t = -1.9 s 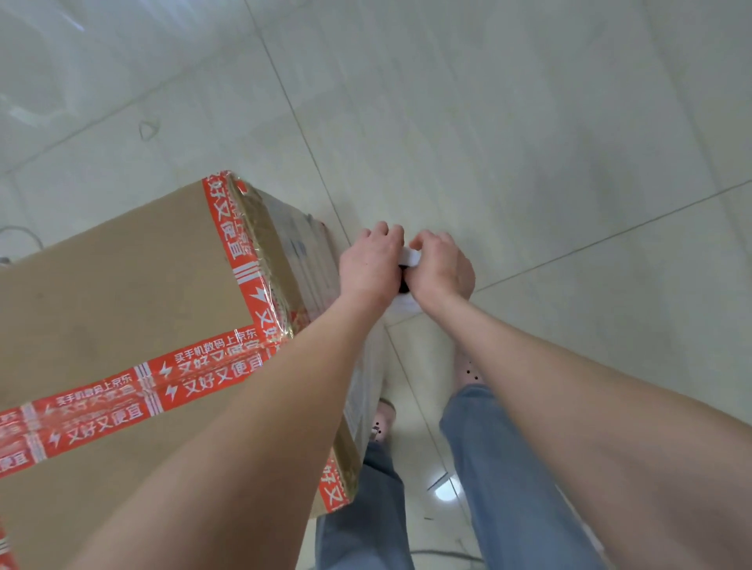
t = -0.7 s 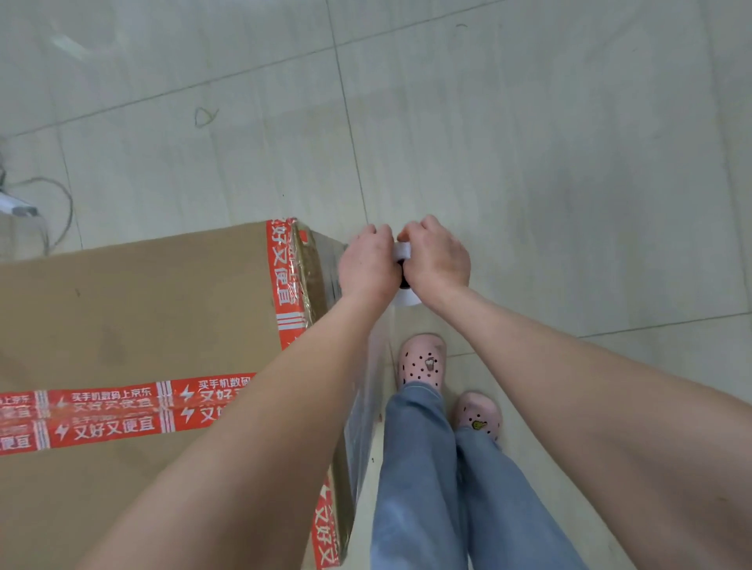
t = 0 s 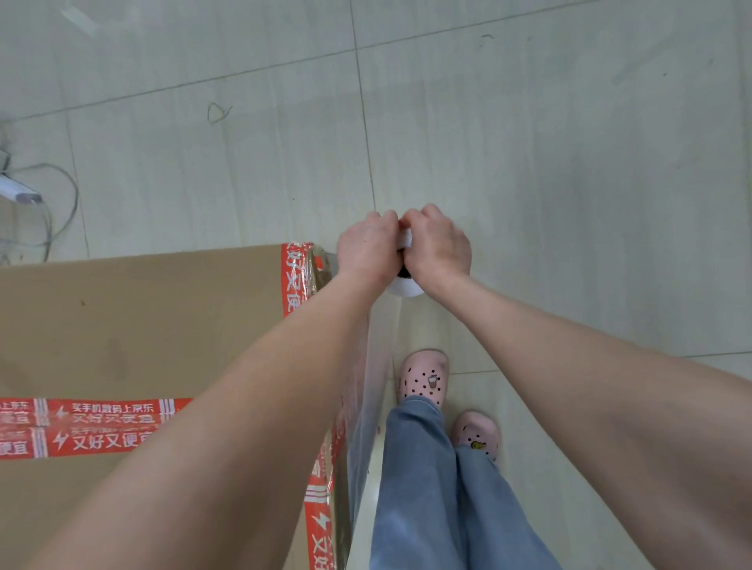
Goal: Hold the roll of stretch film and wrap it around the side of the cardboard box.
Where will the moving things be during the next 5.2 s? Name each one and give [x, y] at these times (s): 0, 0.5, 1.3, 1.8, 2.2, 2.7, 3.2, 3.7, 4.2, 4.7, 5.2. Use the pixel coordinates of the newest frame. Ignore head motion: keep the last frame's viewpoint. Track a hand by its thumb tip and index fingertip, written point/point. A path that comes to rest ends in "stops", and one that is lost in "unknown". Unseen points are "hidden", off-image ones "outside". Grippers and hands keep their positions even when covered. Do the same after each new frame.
roll of clear stretch film: [404, 262] [406, 243] [353, 215] [303, 186] [310, 178] [258, 163] [242, 151] [199, 162] [181, 146] [158, 140] [140, 151]
left hand: [393, 241]/[386, 227] [391, 223]/[395, 207] [334, 196]/[336, 176] [287, 172]/[277, 177] [285, 164]/[288, 157] [239, 162]/[229, 170] [219, 148]/[213, 150] [181, 167]/[174, 167] [161, 148]/[151, 147] [134, 143]/[131, 144] [110, 153]/[107, 144]
right hand: [415, 243]/[403, 224] [413, 232]/[418, 223] [355, 202]/[368, 187] [301, 156]/[288, 151] [312, 163]/[307, 149] [245, 136]/[232, 136] [236, 133]/[219, 132] [194, 139]/[186, 133] [175, 124]/[166, 114] [151, 118]/[142, 118] [132, 142]/[135, 139]

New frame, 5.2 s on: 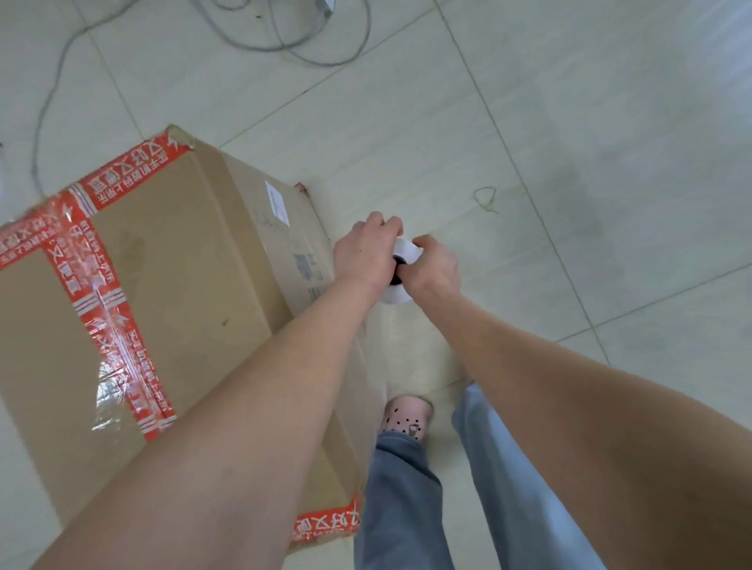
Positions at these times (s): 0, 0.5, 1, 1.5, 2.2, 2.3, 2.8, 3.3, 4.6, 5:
roll of clear stretch film: [397, 270] [372, 232] [360, 207] [364, 191] [346, 155] [338, 149] [306, 132] [273, 103] [192, 86] [179, 74]
left hand: [383, 247]/[393, 228] [355, 220]/[348, 209] [345, 196]/[334, 190] [345, 173]/[340, 161] [319, 135]/[322, 124] [313, 132]/[311, 123] [283, 115]/[283, 101] [255, 97]/[242, 96] [167, 83]/[164, 84] [158, 76]/[142, 82]
right hand: [403, 264]/[410, 246] [385, 209]/[368, 189] [362, 187]/[346, 172] [368, 172]/[360, 157] [349, 133]/[344, 118] [339, 128]/[328, 114] [315, 116]/[316, 100] [270, 89]/[252, 75] [184, 65]/[174, 62] [176, 53]/[168, 41]

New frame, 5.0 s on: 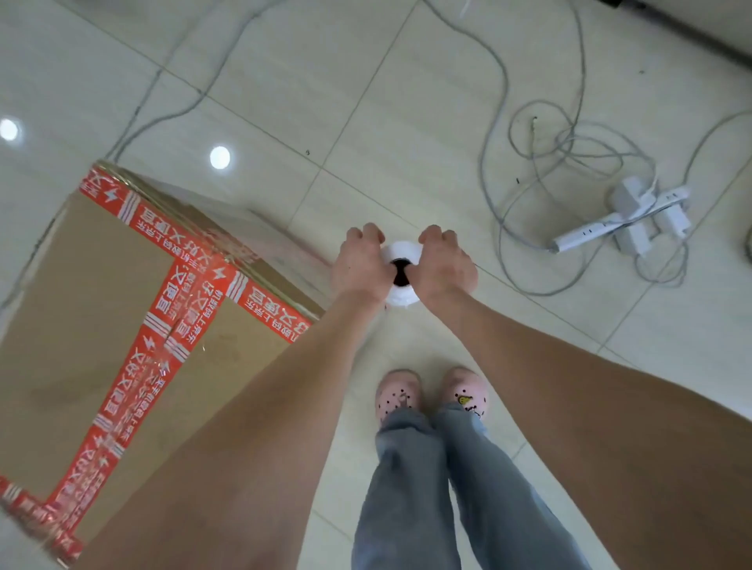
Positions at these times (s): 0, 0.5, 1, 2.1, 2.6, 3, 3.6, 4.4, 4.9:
roll of clear stretch film: [402, 273] [384, 242] [361, 232] [297, 178] [297, 168] [251, 158] [227, 138] [217, 117] [203, 110]
left hand: [389, 258]/[376, 237] [370, 225]/[363, 214] [347, 213]/[345, 197] [282, 168]/[272, 170] [275, 152]/[271, 139] [231, 155]/[220, 157] [210, 138]/[203, 143] [190, 113]/[185, 112] [177, 103]/[169, 92]
right hand: [418, 264]/[426, 239] [392, 230]/[378, 208] [365, 219]/[365, 198] [283, 156]/[283, 150] [297, 147]/[296, 137] [248, 134]/[236, 120] [203, 111]/[201, 113] [201, 91]/[200, 96] [199, 90]/[199, 86]

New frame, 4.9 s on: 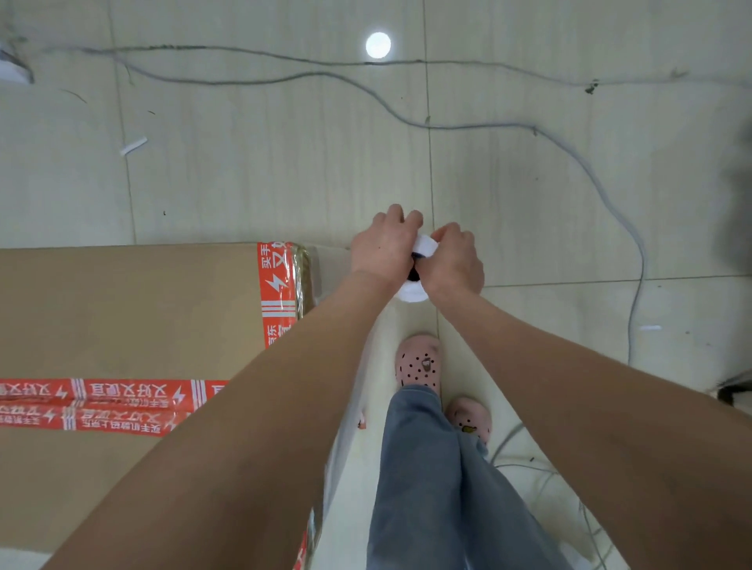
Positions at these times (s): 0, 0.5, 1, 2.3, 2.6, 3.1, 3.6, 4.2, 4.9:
roll of clear stretch film: [415, 267] [370, 218] [367, 205] [241, 169] [251, 165] [209, 179] [191, 169] [174, 148] [131, 166]
left hand: [405, 246]/[410, 221] [356, 206]/[342, 193] [351, 186]/[351, 170] [224, 174]/[208, 170] [226, 163]/[216, 148] [186, 182]/[179, 187] [169, 169]/[160, 169] [147, 144]/[141, 135] [113, 174]/[97, 169]
right hand: [430, 249]/[434, 239] [375, 203]/[368, 179] [377, 178]/[376, 175] [240, 145]/[229, 129] [245, 142]/[237, 133] [197, 158]/[177, 159] [174, 149]/[167, 148] [162, 131]/[161, 123] [124, 153]/[120, 140]

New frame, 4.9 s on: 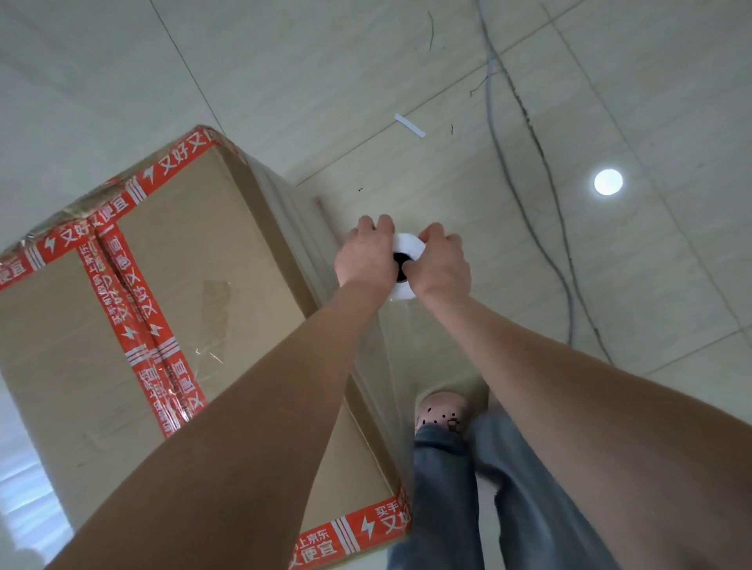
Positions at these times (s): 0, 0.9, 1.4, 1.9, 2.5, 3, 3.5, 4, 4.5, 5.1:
roll of clear stretch film: [402, 266] [374, 222] [332, 181] [325, 154] [305, 135] [253, 114] [249, 95] [202, 95] [166, 89] [149, 97]
left hand: [385, 254]/[381, 230] [360, 204]/[359, 182] [315, 176]/[297, 171] [307, 139]/[301, 131] [281, 114]/[285, 101] [242, 112]/[231, 117] [226, 84]/[221, 74] [181, 96]/[175, 88] [150, 90]/[145, 96] [131, 102]/[122, 107]
right hand: [411, 259]/[421, 238] [376, 214]/[383, 187] [339, 165]/[324, 145] [325, 128]/[314, 120] [305, 117]/[313, 104] [256, 101]/[239, 84] [248, 76]/[242, 66] [199, 78]/[204, 67] [149, 66]/[141, 73] [137, 75]/[128, 79]

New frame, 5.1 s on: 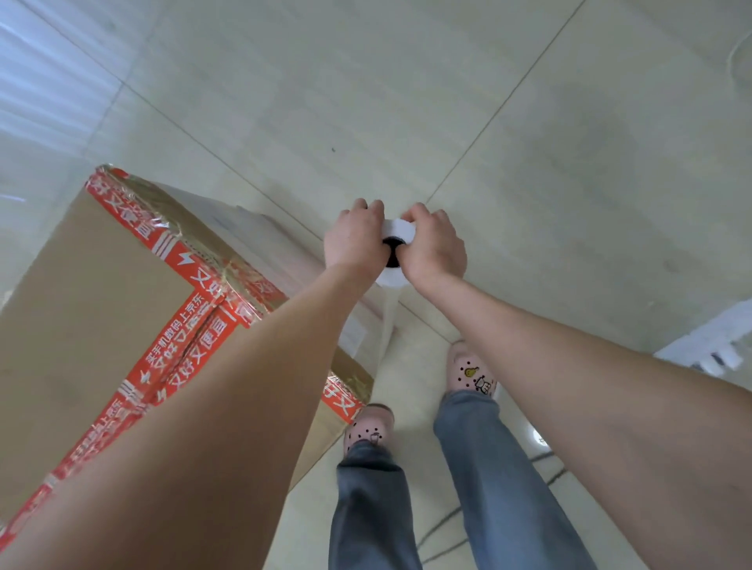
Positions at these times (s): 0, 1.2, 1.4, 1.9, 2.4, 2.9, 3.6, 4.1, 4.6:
roll of clear stretch film: [394, 251] [296, 203] [300, 204] [280, 166] [292, 136] [216, 138] [180, 128] [170, 113] [138, 119]
left hand: [380, 236]/[373, 219] [280, 193]/[266, 190] [278, 192]/[269, 168] [258, 157]/[244, 156] [271, 121]/[268, 106] [200, 133]/[186, 130] [156, 123]/[149, 124] [144, 108]/[141, 104] [119, 122]/[109, 118]
right hand: [410, 238]/[405, 218] [300, 181]/[285, 163] [308, 196]/[321, 175] [287, 147]/[280, 129] [295, 117]/[290, 116] [207, 110]/[194, 111] [166, 101]/[153, 100] [162, 86]/[158, 87] [130, 97]/[137, 92]

